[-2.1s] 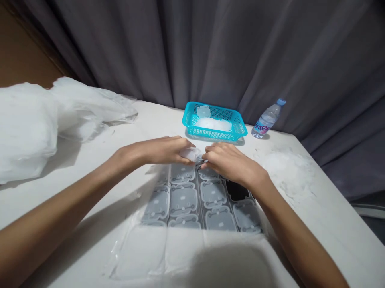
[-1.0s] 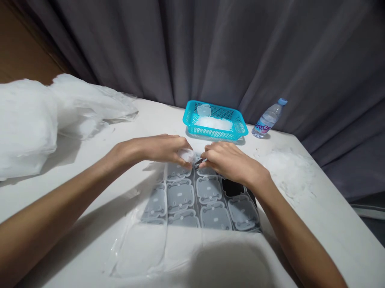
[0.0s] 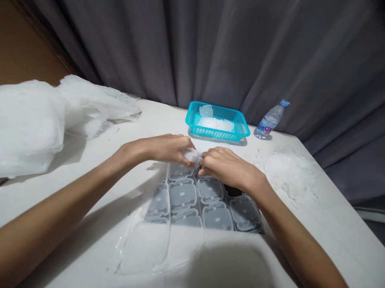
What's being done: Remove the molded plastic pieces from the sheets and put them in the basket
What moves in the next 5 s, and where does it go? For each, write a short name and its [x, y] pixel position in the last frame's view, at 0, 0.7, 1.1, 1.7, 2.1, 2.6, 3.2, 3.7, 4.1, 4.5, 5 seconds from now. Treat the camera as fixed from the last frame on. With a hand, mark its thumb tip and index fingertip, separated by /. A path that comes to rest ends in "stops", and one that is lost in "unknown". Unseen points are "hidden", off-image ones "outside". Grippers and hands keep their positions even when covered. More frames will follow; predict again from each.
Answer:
translucent molded plastic sheet section: [167, 206] [166, 207] [166, 207] [165, 209] [163, 210] [161, 210] [160, 208] [159, 206] stops
pink thread snips: [199, 170] [199, 170] [198, 174] [198, 176] [195, 176] [193, 178] [194, 176] [194, 176] [194, 177] hidden hidden
left hand: [192, 165]/[189, 163] [191, 165]/[188, 164] [191, 163]/[187, 161] [188, 181]/[186, 172] [183, 183]/[185, 179] [182, 182]/[178, 180] [180, 179]/[180, 179] [179, 177]/[182, 176] [182, 182]/[183, 177] [180, 179]/[180, 176] [180, 176]/[179, 173]
right hand: [201, 173]/[206, 171] [202, 176]/[208, 172] [202, 176]/[208, 174] [203, 179]/[209, 178] [198, 181]/[206, 178] [195, 183]/[200, 179] [199, 182]/[201, 177] [197, 180]/[201, 178] [197, 183]/[200, 179] [195, 183]/[198, 181] [197, 184]/[203, 180]

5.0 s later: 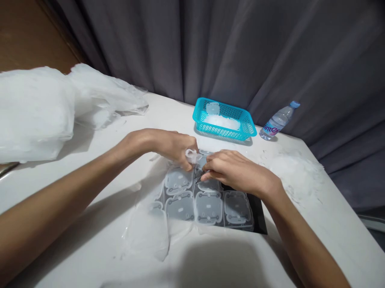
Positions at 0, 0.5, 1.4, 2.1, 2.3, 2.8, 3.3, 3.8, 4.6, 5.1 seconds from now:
translucent molded plastic sheet with a cutout: [209, 191] [207, 191] [218, 194] [219, 197] stops
pink thread snips: hidden hidden [220, 172] [204, 177] [204, 177] [206, 178] [204, 181] [201, 184] [202, 182] [199, 187]
left hand: [186, 171]/[185, 168] [190, 178]/[190, 174] [197, 190]/[201, 176] [197, 190]/[204, 177] [197, 189]/[203, 177] [196, 190]/[197, 182] [195, 191]/[196, 186] [191, 193]/[193, 190] [195, 201]/[186, 194] [193, 198]/[188, 195]
right hand: [203, 180]/[209, 176] [201, 178]/[206, 177] [221, 175]/[231, 181] [206, 183]/[206, 181] [205, 183]/[204, 182] [208, 181]/[208, 181] [206, 186]/[207, 184] [203, 187]/[202, 187] [205, 187]/[206, 184] [201, 191]/[203, 189]

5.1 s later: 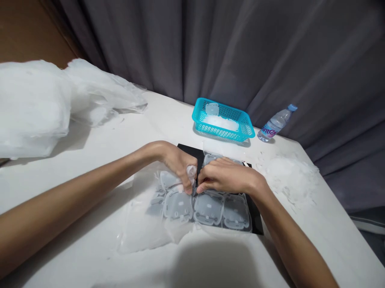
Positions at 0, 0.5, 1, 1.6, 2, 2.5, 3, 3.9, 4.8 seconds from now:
translucent molded plastic sheet section: [163, 200] [161, 200] [161, 200] [160, 199] [159, 198] [159, 196] [159, 196] [161, 196] [160, 192]
left hand: [191, 198]/[185, 195] [192, 201]/[182, 194] [189, 199]/[188, 196] [188, 196]/[186, 191] [189, 195]/[187, 189] [188, 194]/[190, 189] [187, 190]/[189, 186] [189, 188]/[191, 184] [189, 185]/[190, 182]
right hand: [198, 191]/[200, 190] [203, 185]/[204, 185] [197, 195]/[197, 194] [199, 195]/[201, 194] [198, 192]/[202, 191] [193, 196]/[195, 195] [199, 185]/[203, 185] [197, 194]/[204, 193] [199, 194]/[205, 196]

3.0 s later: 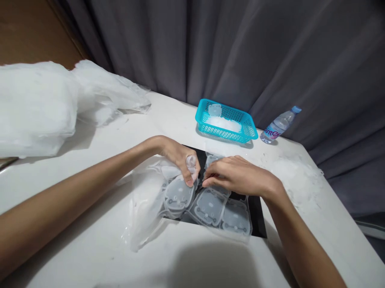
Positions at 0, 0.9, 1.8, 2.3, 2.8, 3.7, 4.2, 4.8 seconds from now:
translucent molded plastic sheet with a cutout: [221, 202] [225, 205] [226, 204] [226, 209] [226, 206] [227, 208] [227, 192] [227, 192]
translucent molded plastic sheet section: [163, 196] [167, 195] [166, 192] [165, 194] [165, 192] [165, 190] [144, 159] [127, 134]
right hand: [203, 186]/[206, 186] [200, 194]/[207, 194] [202, 195]/[208, 196] [198, 205]/[206, 204] [200, 199]/[207, 198] [195, 210]/[206, 207] [223, 149]/[228, 154] [246, 155]/[248, 155]

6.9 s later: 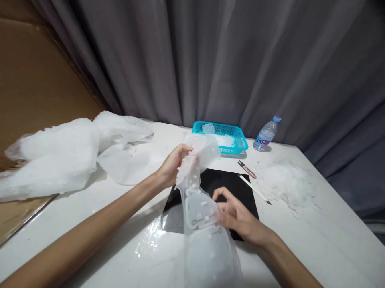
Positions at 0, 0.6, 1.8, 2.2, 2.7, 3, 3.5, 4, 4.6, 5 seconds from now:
translucent molded plastic sheet with a cutout: [200, 208] [183, 208] [201, 213] [201, 213] [205, 213] stops
white craft knife: [254, 189] [254, 189] [249, 189] [255, 176] [261, 197] [258, 201] [251, 199] [244, 198] [240, 203] [244, 203]
left hand: [193, 150]/[196, 156] [175, 171]/[172, 165] [218, 187]/[217, 175] [217, 188]/[218, 175] [219, 196]/[221, 181] [222, 200]/[222, 184] stops
right hand: [215, 218]/[213, 204] [201, 226]/[204, 230] [251, 190]/[254, 191] [254, 182]/[255, 187] [245, 191]/[237, 184] [237, 192]/[235, 192] [230, 195]/[230, 196] [225, 194]/[223, 196] [224, 196]/[220, 197] [227, 196]/[224, 197]

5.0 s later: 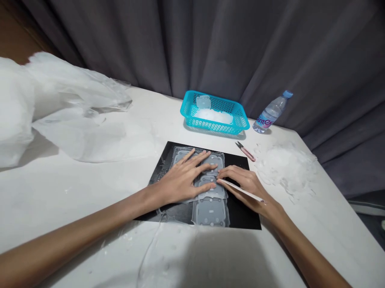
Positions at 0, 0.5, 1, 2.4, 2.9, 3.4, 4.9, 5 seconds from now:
white craft knife: [242, 190] [235, 194] [235, 193] [224, 170] [245, 169] [236, 176] [221, 172] [221, 172]
small molded plastic piece: [213, 162] [213, 162] [213, 162] [206, 177] [205, 177] [208, 173] [202, 183] [203, 184]
left hand: [216, 187]/[216, 166] [217, 187]/[212, 152] [217, 187]/[210, 154] [210, 172]/[208, 175] [211, 165]/[209, 170] [211, 170]/[213, 168] [212, 182]/[211, 181] [213, 181]/[211, 182]
right hand: [222, 182]/[218, 183] [220, 183]/[210, 175] [216, 183]/[211, 179] [214, 160]/[214, 166] [232, 155]/[225, 158] [221, 165]/[221, 170] [244, 154]/[247, 150] [245, 154]/[246, 154]

